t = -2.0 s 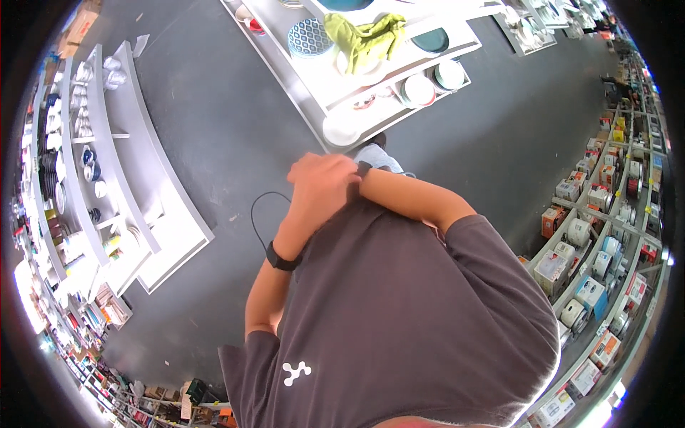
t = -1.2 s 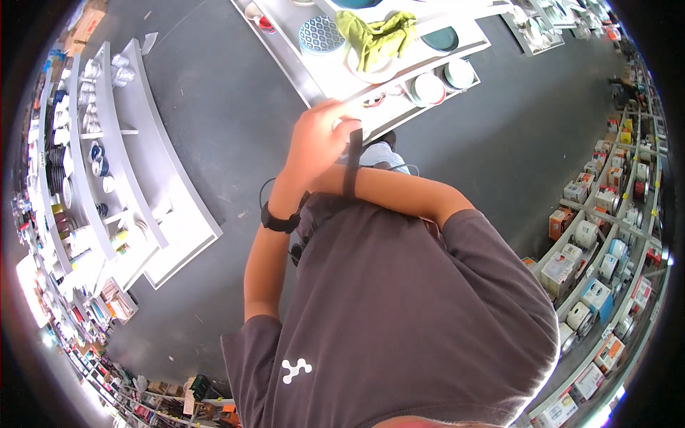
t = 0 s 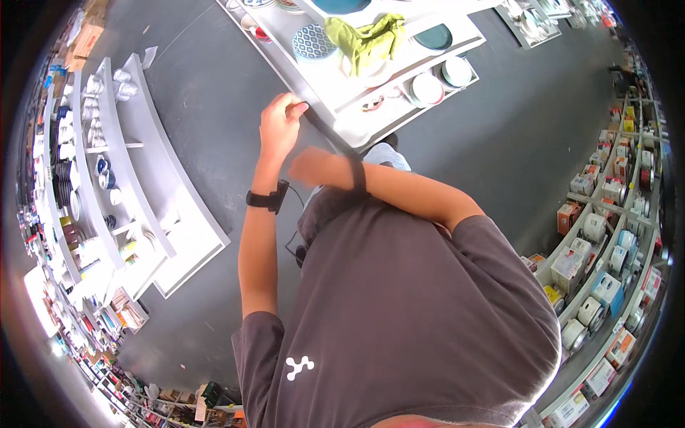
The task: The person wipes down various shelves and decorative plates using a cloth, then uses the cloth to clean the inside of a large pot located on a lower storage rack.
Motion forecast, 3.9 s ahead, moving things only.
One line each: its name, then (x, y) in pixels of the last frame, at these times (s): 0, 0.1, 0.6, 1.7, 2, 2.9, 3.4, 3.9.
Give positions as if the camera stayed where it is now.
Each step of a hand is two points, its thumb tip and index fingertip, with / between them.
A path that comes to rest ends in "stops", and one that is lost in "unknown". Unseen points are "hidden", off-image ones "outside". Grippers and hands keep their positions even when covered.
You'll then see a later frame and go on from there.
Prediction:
left hand: (304, 105)/(300, 105) (316, 102)/(315, 99) (357, 142)/(357, 137) (358, 141)/(355, 137) (338, 113)/(335, 110) (369, 161)/(372, 154) (385, 163)/(379, 142) (382, 174)/(373, 158)
right hand: (307, 177)/(309, 177) (314, 166)/(314, 166) (318, 151)/(315, 151) (320, 145)/(317, 141) (305, 150)/(301, 145) (333, 144)/(324, 139) (363, 76)/(357, 81) (331, 93)/(331, 95)

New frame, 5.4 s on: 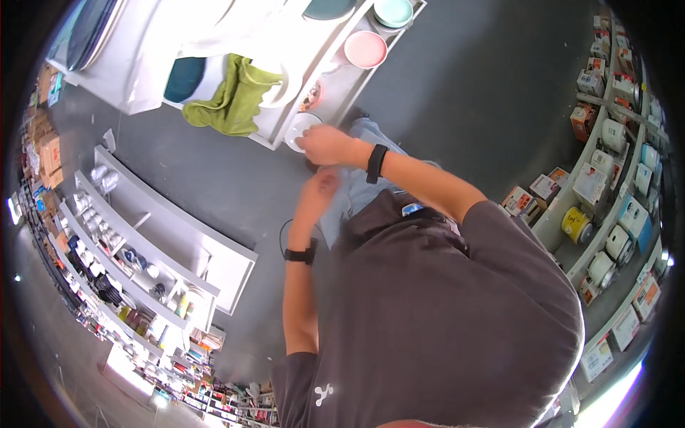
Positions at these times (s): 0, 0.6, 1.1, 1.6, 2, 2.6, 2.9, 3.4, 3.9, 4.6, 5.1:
green cloth: (232, 98) (232, 98) (232, 98) (234, 86) (240, 78) (246, 72) (270, 51) (281, 49) (251, 76) (243, 92) (154, 159)
left hand: (336, 183)/(334, 175) (334, 215)/(336, 213) (410, 228)/(411, 228) (413, 247)/(411, 245) (347, 240)/(349, 234) (308, 238)/(312, 236) (272, 248)/(276, 245) (261, 248)/(266, 246) (208, 221)/(213, 219) (188, 206)/(192, 204) (186, 202)/(192, 202)
right hand: (310, 145)/(309, 143) (440, 122)/(440, 128) (419, 114)/(421, 117) (251, 90)/(242, 84) (249, 90)/(254, 84) (259, 81)/(261, 67) (277, 68)/(284, 43) (278, 65)/(288, 48) (263, 92)/(271, 77) (267, 86)/(271, 84) (189, 155)/(190, 130)

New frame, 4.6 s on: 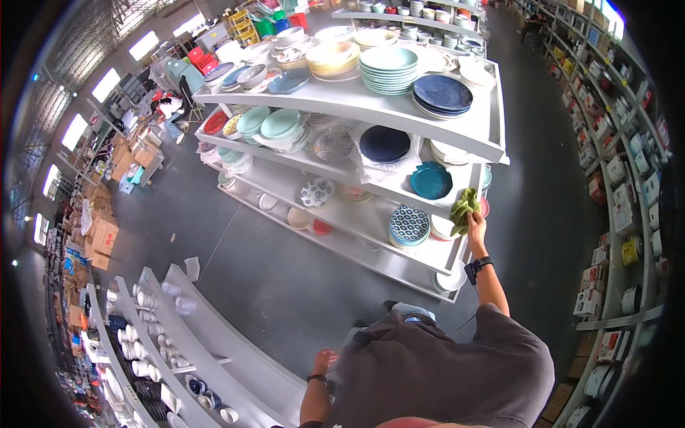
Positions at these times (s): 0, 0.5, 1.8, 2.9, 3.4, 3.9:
green cloth: (464, 210) (446, 223) (339, 95) (326, 92) (304, 89) (338, 93)
left hand: (330, 351)/(334, 351) (321, 350)/(326, 352) (286, 300)/(291, 303) (284, 253)/(286, 253) (278, 261)/(280, 262) (260, 224)/(262, 225)
right hand: (469, 212)/(467, 213) (480, 219)/(474, 207) (378, 97)/(379, 93) (346, 108)/(348, 106) (319, 103)/(324, 103) (356, 111)/(361, 105)

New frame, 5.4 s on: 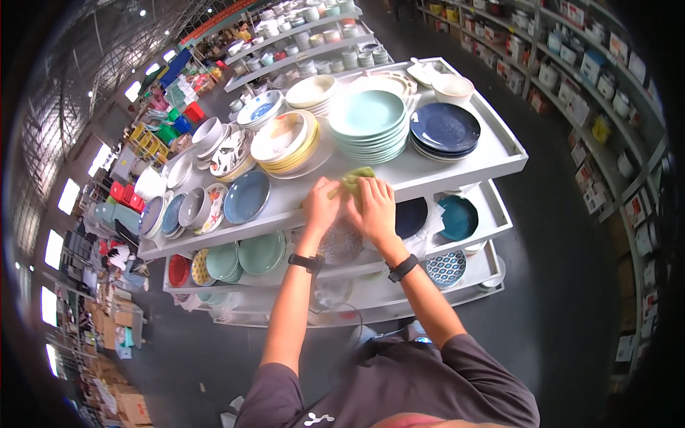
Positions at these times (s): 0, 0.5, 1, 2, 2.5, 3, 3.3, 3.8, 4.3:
green cloth: (354, 181) (313, 190) (315, 194) (385, 178) (385, 180) (385, 181) (386, 179) (381, 177) (377, 174)
left hand: (342, 188)/(339, 183) (311, 201)/(307, 197) (311, 204)/(307, 201) (376, 188)/(372, 183) (375, 184)/(371, 182) (377, 184)/(372, 183) (373, 175)/(364, 186) (364, 175)/(355, 187) (358, 172)/(352, 184)
right hand: (352, 197)/(360, 179) (317, 208)/(321, 190) (318, 210)/(317, 193) (389, 194)/(393, 175) (389, 193)/(396, 174) (388, 191)/(397, 176) stops

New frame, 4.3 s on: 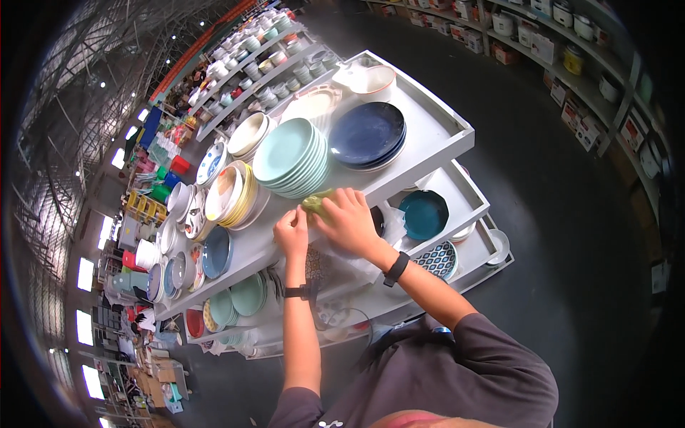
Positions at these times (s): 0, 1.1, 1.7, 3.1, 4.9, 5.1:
green cloth: (315, 203) (435, 311) (460, 410) hidden hidden hidden
left hand: (300, 206)/(300, 217) (360, 314)/(368, 309) (347, 372)/(346, 375) (492, 317)/(487, 321) (597, 211)/(595, 210) (622, 186)/(620, 188)
right hand: (321, 217)/(328, 204) (462, 297)/(455, 291) (470, 399)/(470, 400) (510, 405)/(506, 408) (627, 293)/(624, 299) (636, 278)/(633, 282)

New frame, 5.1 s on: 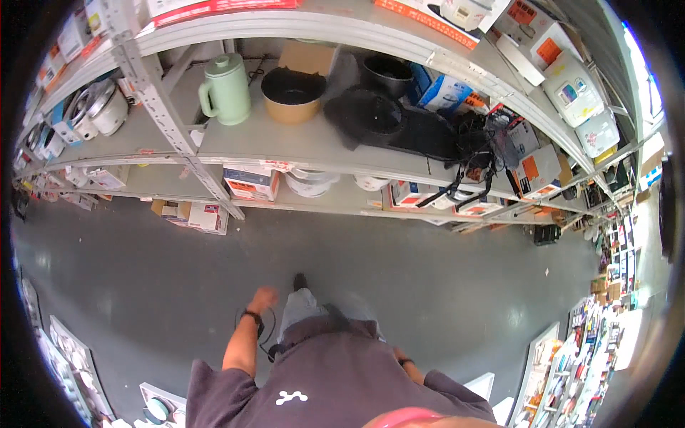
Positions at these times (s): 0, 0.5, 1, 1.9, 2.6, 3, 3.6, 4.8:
green cloth: hidden (378, 286) (370, 249) (344, 137) (305, 127) (317, 123) (310, 123) hidden
tan pot with black interior: (292, 95) (292, 95) (291, 103) (289, 117) (293, 113) stops
left hand: (276, 296)/(276, 297) (307, 167)/(305, 161) (282, 129)/(278, 123) (285, 151)/(287, 144) (301, 153)/(301, 143) (302, 153)/(302, 142) (305, 149)/(303, 139) (299, 148)/(298, 137)
right hand: (383, 347)/(383, 344) (373, 284)/(377, 288) (375, 250)/(373, 246) (349, 137)/(352, 138) (310, 141)/(297, 139) (326, 138)/(320, 133) (320, 132)/(313, 135) (316, 138)/(318, 136)

